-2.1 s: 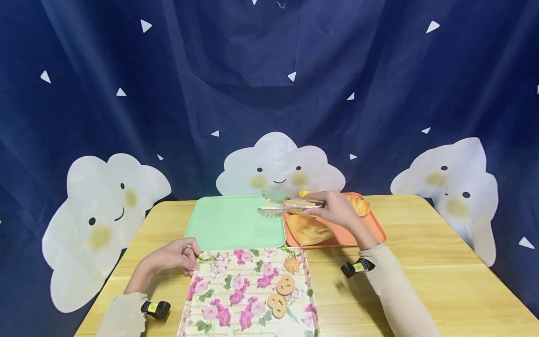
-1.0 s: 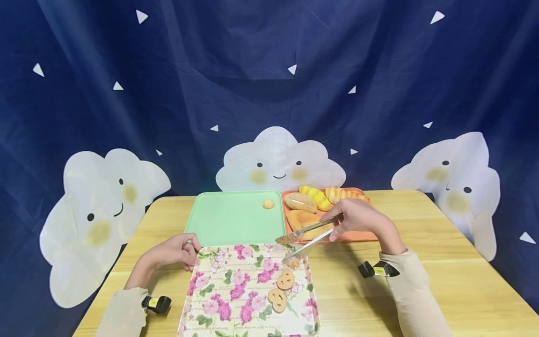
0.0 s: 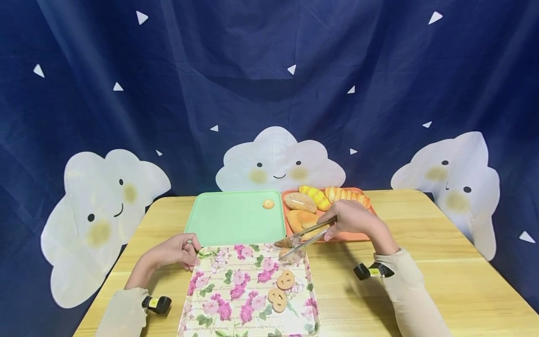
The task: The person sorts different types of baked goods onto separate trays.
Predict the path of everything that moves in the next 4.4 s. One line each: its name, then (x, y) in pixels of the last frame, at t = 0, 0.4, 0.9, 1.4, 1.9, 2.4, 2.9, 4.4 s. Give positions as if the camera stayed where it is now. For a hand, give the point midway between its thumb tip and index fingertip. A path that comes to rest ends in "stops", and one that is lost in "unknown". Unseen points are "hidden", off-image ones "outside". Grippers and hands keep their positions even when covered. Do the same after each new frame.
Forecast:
metal tongs: (306, 238) (301, 232) (295, 219) (289, 201) (275, 193) (266, 196) (268, 200) (287, 208)
small flower-shaped cookie: (286, 253) (277, 243) (265, 227) (261, 204) (255, 193) (252, 195) (252, 199) (249, 204)
right hand: (322, 236) (316, 229) (310, 219) (302, 203) (286, 201) (274, 200) (276, 204) (298, 211)

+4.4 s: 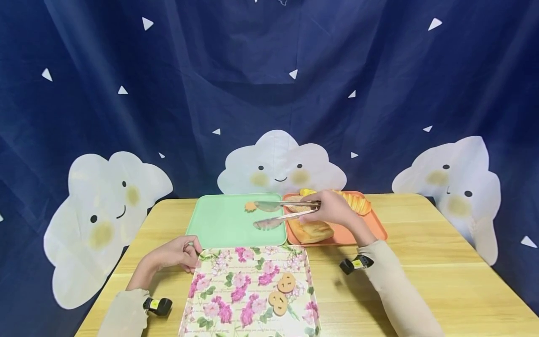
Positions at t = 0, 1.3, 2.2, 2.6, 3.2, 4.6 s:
metal tongs: (288, 211) (302, 258) (297, 249) (295, 243) (293, 228) (265, 212)
round smiley-face cookie: (286, 283) (286, 283) (278, 256) (274, 249) (271, 233) (252, 212)
right hand: (299, 214) (319, 251) (311, 247) (308, 243) (307, 231) (279, 220)

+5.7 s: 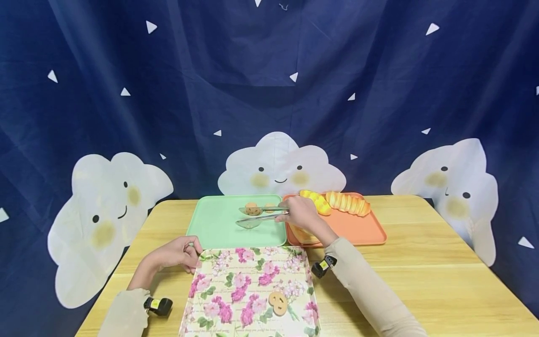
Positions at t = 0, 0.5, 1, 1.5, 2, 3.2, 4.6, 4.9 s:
metal tongs: (264, 213) (268, 212) (276, 225) (283, 250) (286, 271) (282, 258) (280, 246) (280, 235)
round smiley-face cookie: (253, 212) (250, 222) stops
round smiley-face cookie: (278, 302) (278, 302) (278, 302) (278, 302) (278, 302) (266, 272) (259, 254) (257, 239)
right hand: (277, 220) (283, 219) (289, 225) (299, 247) (302, 260) (296, 253) (294, 246) (294, 235)

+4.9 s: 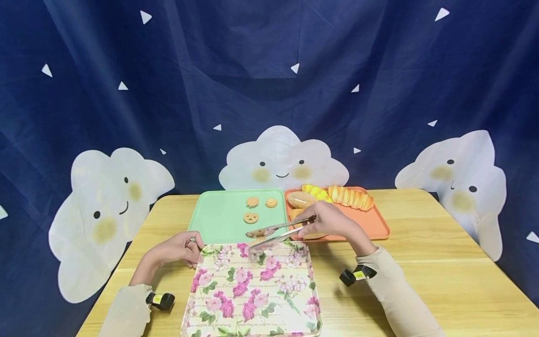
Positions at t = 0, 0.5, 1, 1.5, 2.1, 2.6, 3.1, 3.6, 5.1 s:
metal tongs: (281, 231) (282, 216) (286, 207) (289, 204) (289, 209) (288, 211) (288, 212) (286, 213) (301, 197)
round smiley-face cookie: (259, 235) (260, 215) (266, 206) (272, 203) (273, 208) (274, 209) (275, 210) (275, 211) (273, 217)
right hand: (296, 231) (297, 218) (300, 210) (302, 211) (302, 217) (299, 217) (302, 220) (301, 222) (313, 202)

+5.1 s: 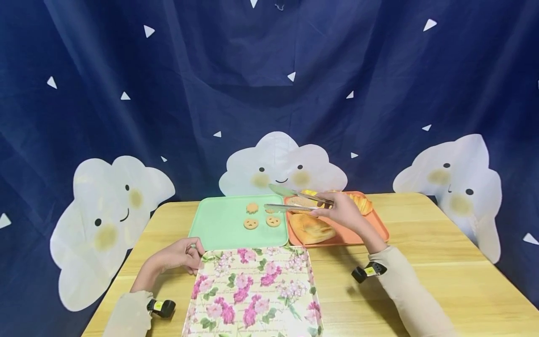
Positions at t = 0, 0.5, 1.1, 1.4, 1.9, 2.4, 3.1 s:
metal tongs: (300, 201) (328, 204) (345, 230) (345, 241) (343, 250) (342, 255) (343, 257)
right hand: (312, 206) (341, 208) (361, 232) (361, 241) (360, 251) (358, 253) (359, 257)

